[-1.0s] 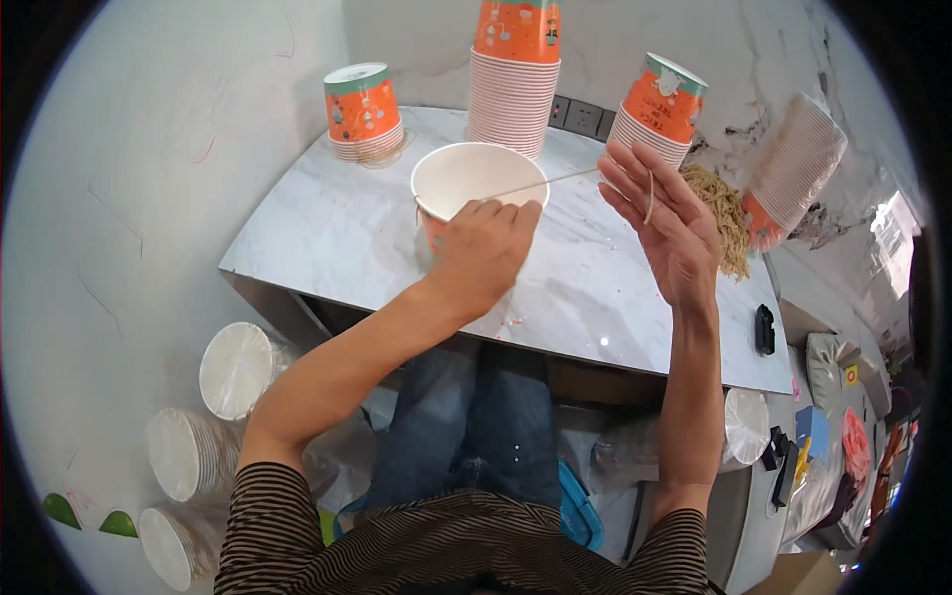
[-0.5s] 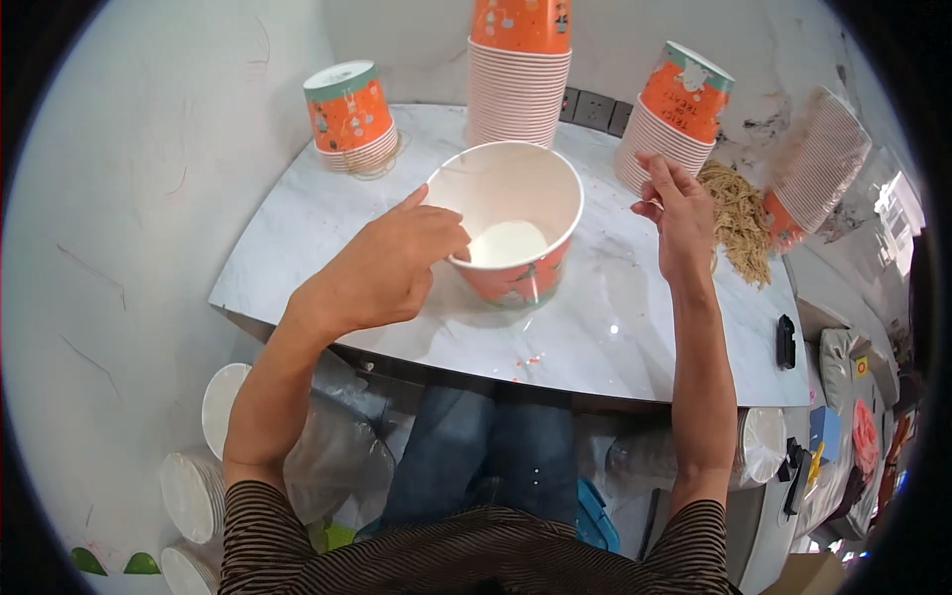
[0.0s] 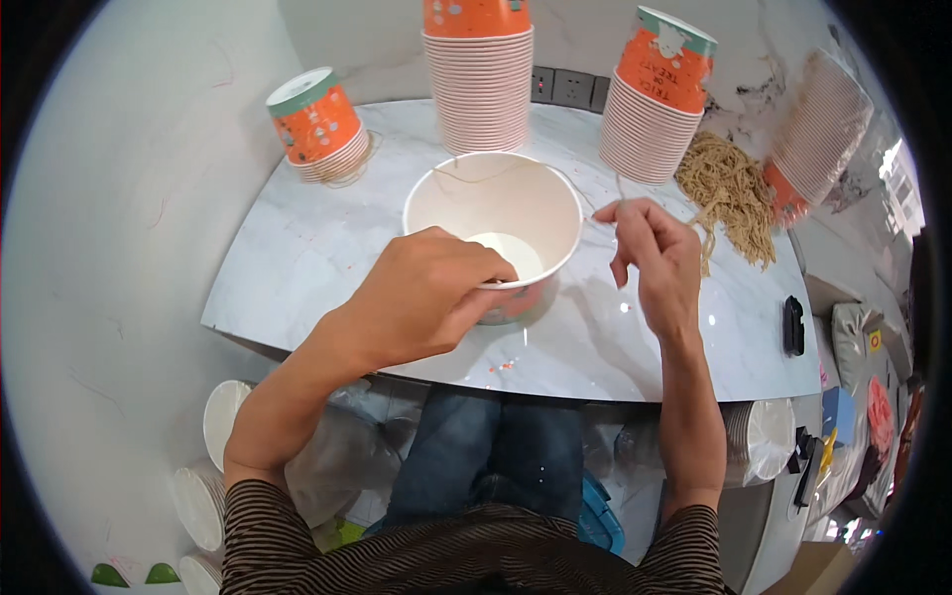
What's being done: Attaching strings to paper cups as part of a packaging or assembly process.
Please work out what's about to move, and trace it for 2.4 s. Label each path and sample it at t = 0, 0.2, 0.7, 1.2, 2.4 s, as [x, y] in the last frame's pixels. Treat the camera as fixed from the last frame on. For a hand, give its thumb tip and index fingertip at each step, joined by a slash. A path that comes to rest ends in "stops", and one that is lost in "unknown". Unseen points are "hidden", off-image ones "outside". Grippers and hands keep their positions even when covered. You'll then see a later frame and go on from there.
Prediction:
tan twine string: [521, 162] [527, 210] [517, 222] [519, 216] [568, 238]
left hand: [490, 303]/[501, 279] [481, 280]/[507, 259] [493, 285]/[514, 250] [495, 284]/[522, 247] [533, 265]/[564, 252]
right hand: [621, 210]/[597, 222] [594, 275]/[583, 277] [565, 307]/[555, 313] [561, 301]/[542, 299] [569, 290]/[549, 293]

